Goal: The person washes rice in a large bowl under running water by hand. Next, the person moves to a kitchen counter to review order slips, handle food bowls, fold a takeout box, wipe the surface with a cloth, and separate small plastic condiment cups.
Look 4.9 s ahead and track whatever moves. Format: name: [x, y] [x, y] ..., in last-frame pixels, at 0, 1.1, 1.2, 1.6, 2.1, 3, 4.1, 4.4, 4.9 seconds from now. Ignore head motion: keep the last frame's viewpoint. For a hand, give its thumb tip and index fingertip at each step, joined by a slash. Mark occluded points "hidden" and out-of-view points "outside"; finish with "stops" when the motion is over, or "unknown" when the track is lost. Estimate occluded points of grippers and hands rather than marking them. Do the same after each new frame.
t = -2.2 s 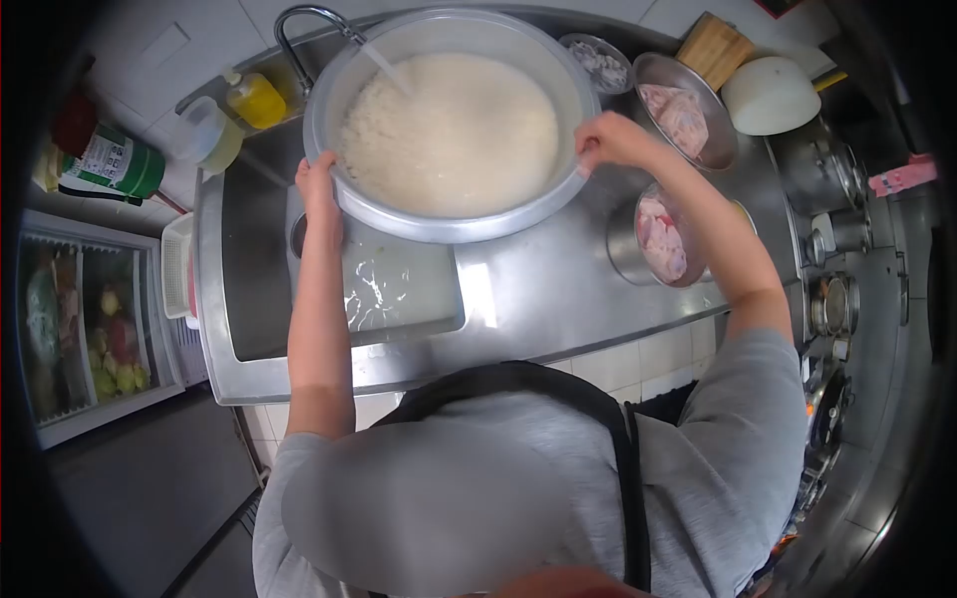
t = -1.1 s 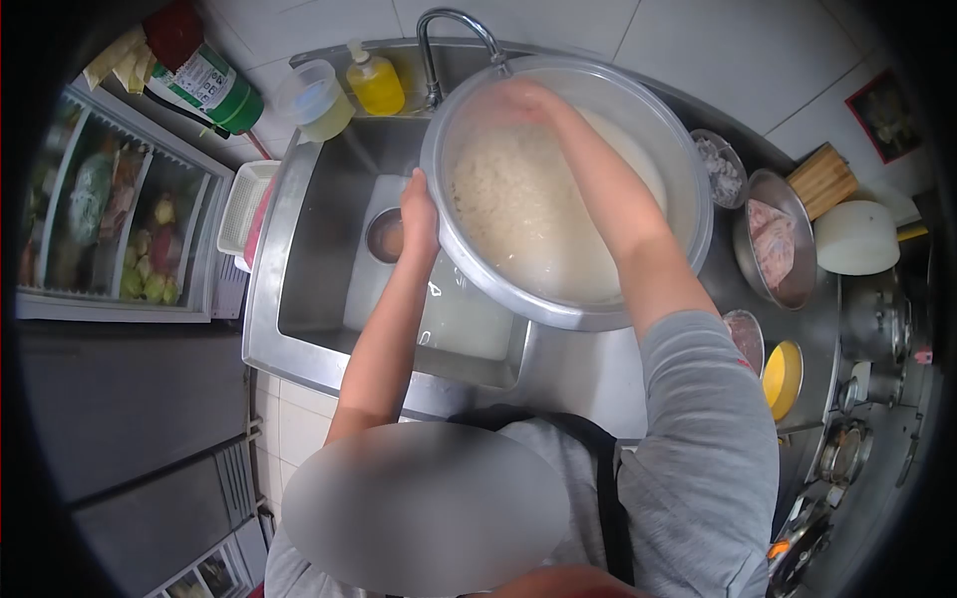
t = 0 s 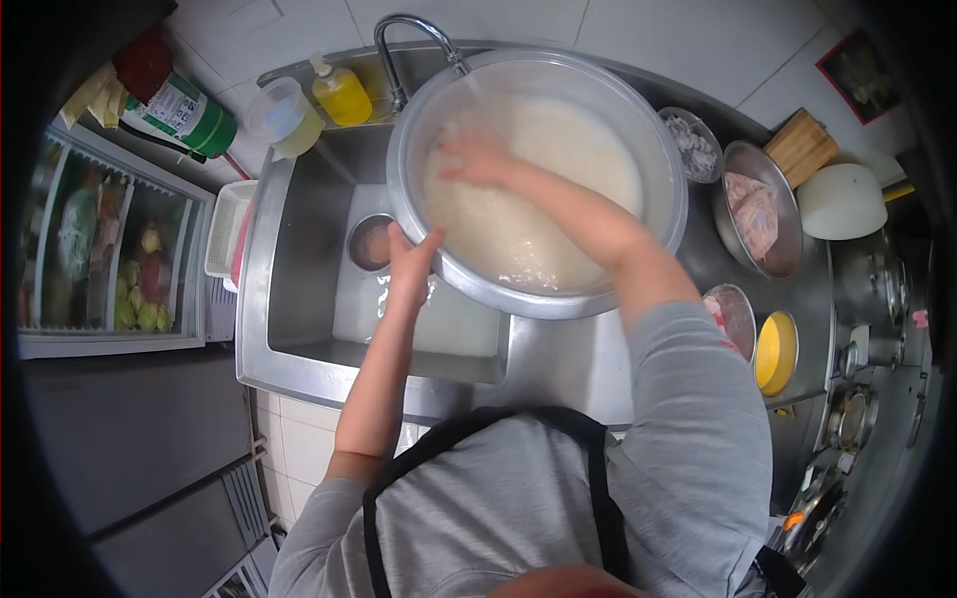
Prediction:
left hand: [434, 218]/[415, 208] [397, 160]/[402, 171] [406, 193]/[409, 197] [402, 198]/[413, 194] [416, 210]/[419, 213] [421, 144]/[408, 121] [470, 98]/[472, 99] [491, 84]/[494, 83] [351, 176]/[359, 174]
right hand: [453, 171]/[452, 143] [448, 118]/[448, 117] [452, 100]/[452, 101] [425, 104]/[423, 95] [647, 263]/[640, 265] [646, 196]/[650, 200] [621, 244]/[624, 240] [578, 197]/[576, 183] [460, 129]/[476, 133]

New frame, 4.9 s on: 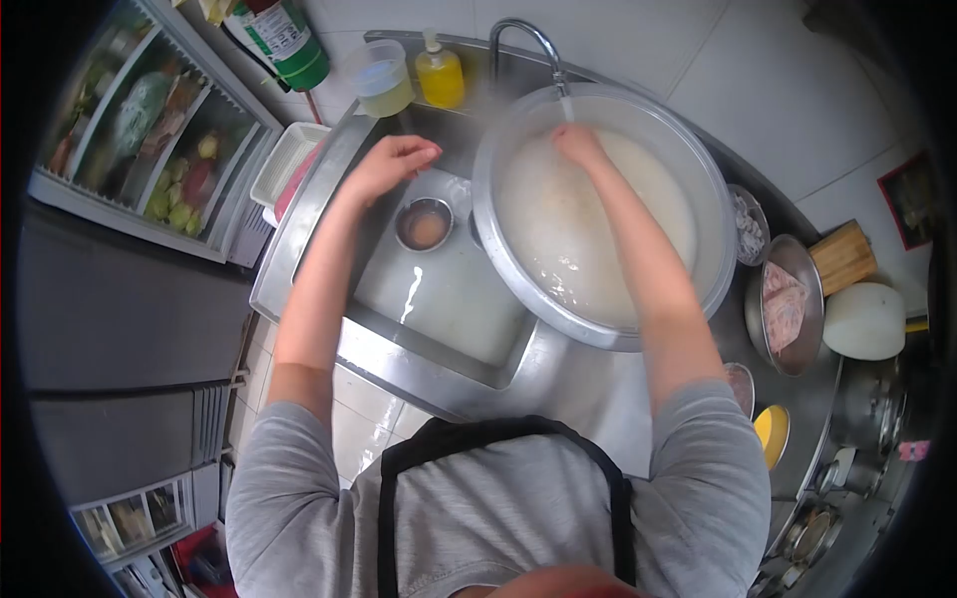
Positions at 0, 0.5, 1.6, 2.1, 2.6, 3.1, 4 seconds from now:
left hand: [438, 150]/[444, 151] [482, 136]/[474, 133] [518, 145]/[518, 140] [571, 121]/[572, 123] [552, 106]/[557, 111] [477, 189]/[475, 177] [504, 197]/[476, 153]
right hand: [544, 144]/[556, 153] [489, 253]/[501, 188] [524, 204]/[534, 175] [640, 278]/[630, 261] [573, 148]/[568, 143] [562, 102]/[556, 100] [727, 257]/[743, 236]

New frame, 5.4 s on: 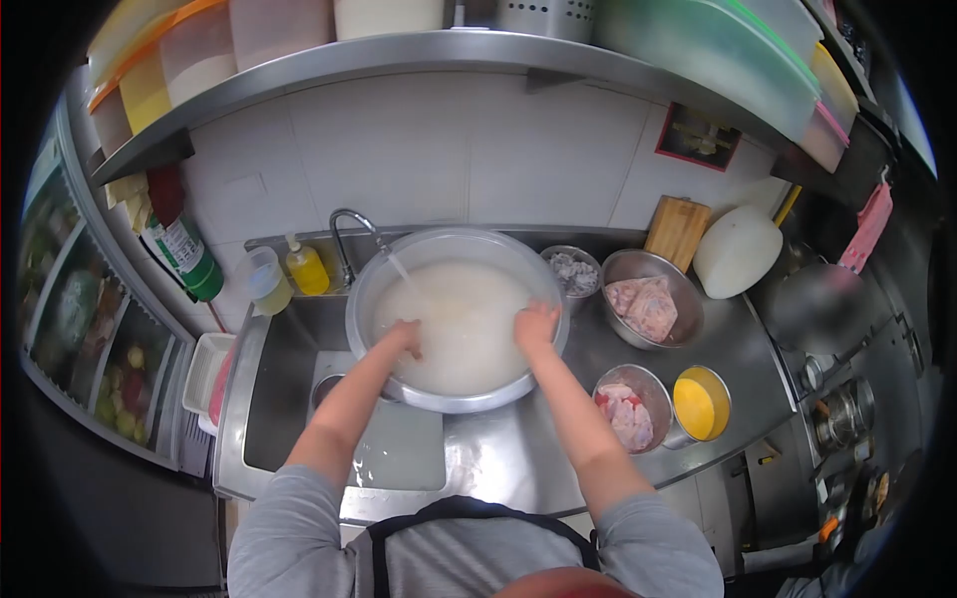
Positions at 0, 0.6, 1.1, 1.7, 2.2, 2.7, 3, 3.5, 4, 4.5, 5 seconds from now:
left hand: [420, 354]/[415, 318] [441, 327]/[431, 330] [442, 329]/[440, 327] [442, 330]/[426, 302] [442, 344]/[425, 334] [401, 290]/[400, 292] [400, 284]/[403, 285] [408, 267]/[410, 266] [406, 316]/[402, 311] [427, 369]/[422, 347] [403, 345]/[390, 322]
right hand: [522, 324]/[525, 298] [453, 319]/[460, 317] [443, 332]/[452, 314] [446, 334]/[455, 302] [457, 348]/[460, 337] [403, 266]/[401, 268] [392, 260]/[391, 266] [438, 273]/[446, 260] [425, 330]/[421, 319] [492, 362]/[491, 353] [463, 388]/[471, 392]

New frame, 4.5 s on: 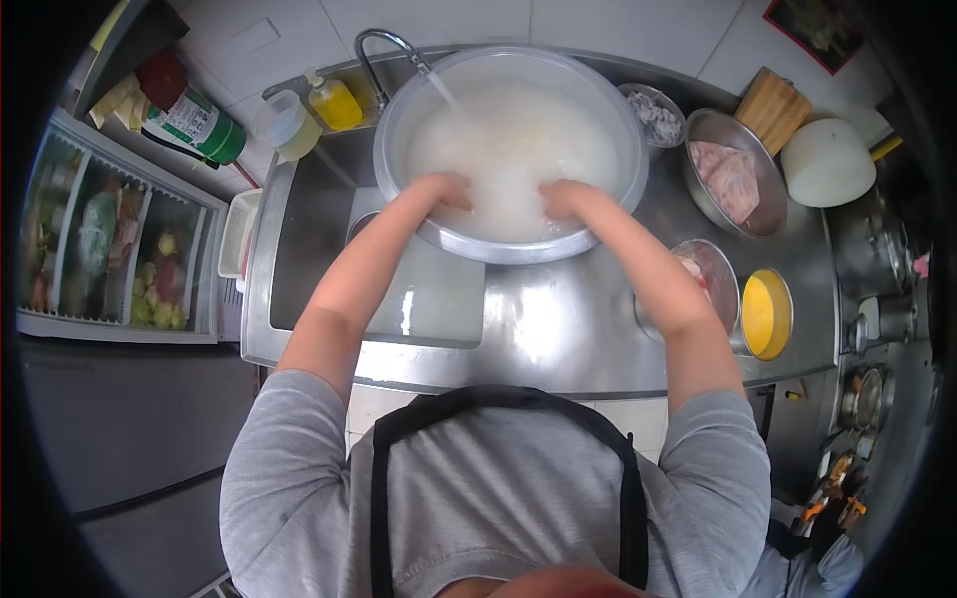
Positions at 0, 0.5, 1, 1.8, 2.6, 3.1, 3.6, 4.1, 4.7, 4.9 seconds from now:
left hand: [470, 207]/[466, 180] [440, 178]/[425, 150] [409, 184]/[375, 172] [449, 170]/[450, 146] [483, 196]/[482, 172] [482, 179]/[483, 172] [471, 181]/[468, 178] [485, 188]/[490, 168] [486, 164]/[482, 160] [488, 173]/[481, 141]
right hand: [549, 204]/[549, 193] [510, 235]/[520, 240] [624, 161]/[642, 129] [553, 187]/[545, 159] [508, 204]/[509, 181] [502, 176]/[505, 160] [515, 183]/[512, 178] [501, 190]/[498, 158] [498, 177]/[501, 158] [506, 182]/[507, 145]

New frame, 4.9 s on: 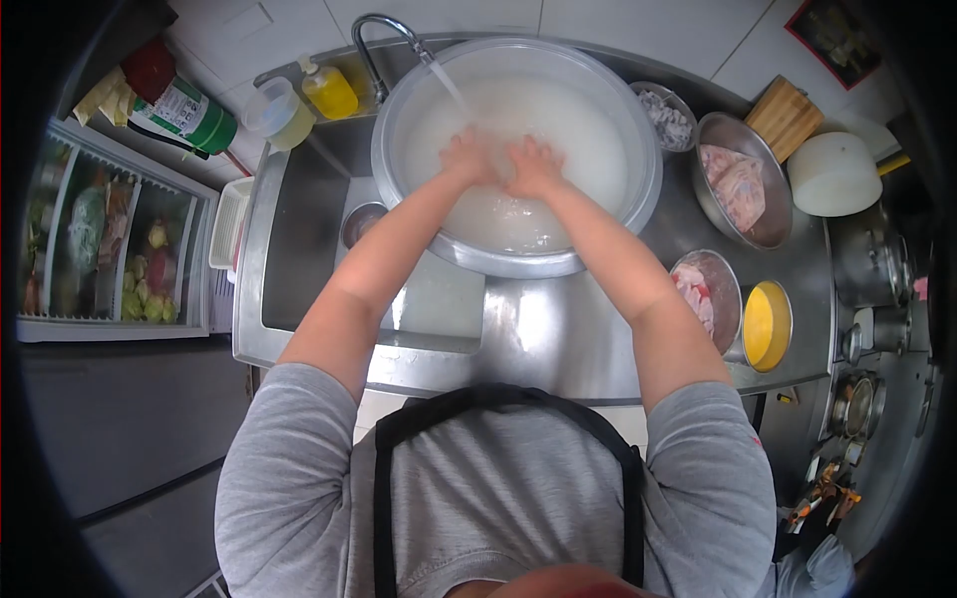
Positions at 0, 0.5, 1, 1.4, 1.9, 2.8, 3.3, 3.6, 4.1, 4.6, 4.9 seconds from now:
curved chrome faucet spout: [383, 18] [383, 18] [383, 18] [383, 18] [383, 18] [383, 18] [383, 18] [383, 18] [383, 18] [372, 21] [350, 44]
left hand: [492, 172]/[485, 137] [462, 191]/[465, 182] [456, 91]/[458, 90] [459, 70]/[463, 79] [408, 109]/[404, 118] [482, 221]/[487, 194] [496, 238]/[486, 223] [509, 210]/[499, 204] [507, 229]/[503, 202] [393, 44]/[403, 32] [312, 82]/[331, 70]
right hand: [511, 183]/[512, 143] [534, 198]/[534, 195] [524, 135]/[532, 137] [473, 90]/[474, 92] [445, 61]/[448, 67] [533, 214]/[528, 207] [566, 221]/[563, 215] [536, 203]/[531, 198] [537, 214]/[529, 191] [400, 185]/[409, 180] [330, 149]/[329, 143]

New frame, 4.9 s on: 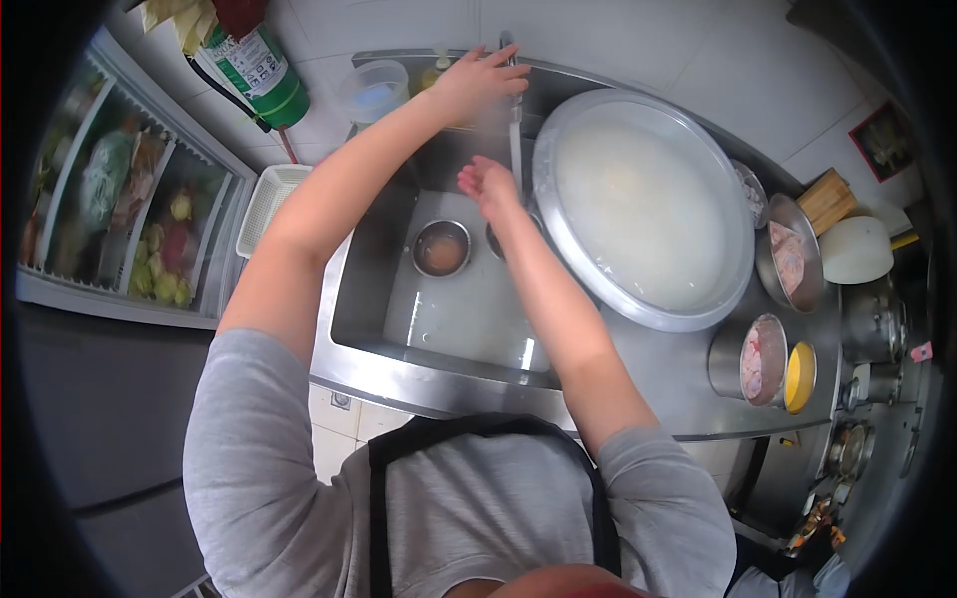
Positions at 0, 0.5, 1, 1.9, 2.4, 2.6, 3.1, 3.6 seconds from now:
left hand: [494, 82]/[518, 77] [469, 137]/[475, 132] [377, 286]/[383, 267] [238, 587]/[235, 580] outside outside outside outside
right hand: [476, 160]/[471, 153] [474, 120]/[466, 122] [394, 222]/[389, 206] [244, 585]/[240, 586] [223, 524]/[226, 527] [234, 593]/[234, 593] outside outside

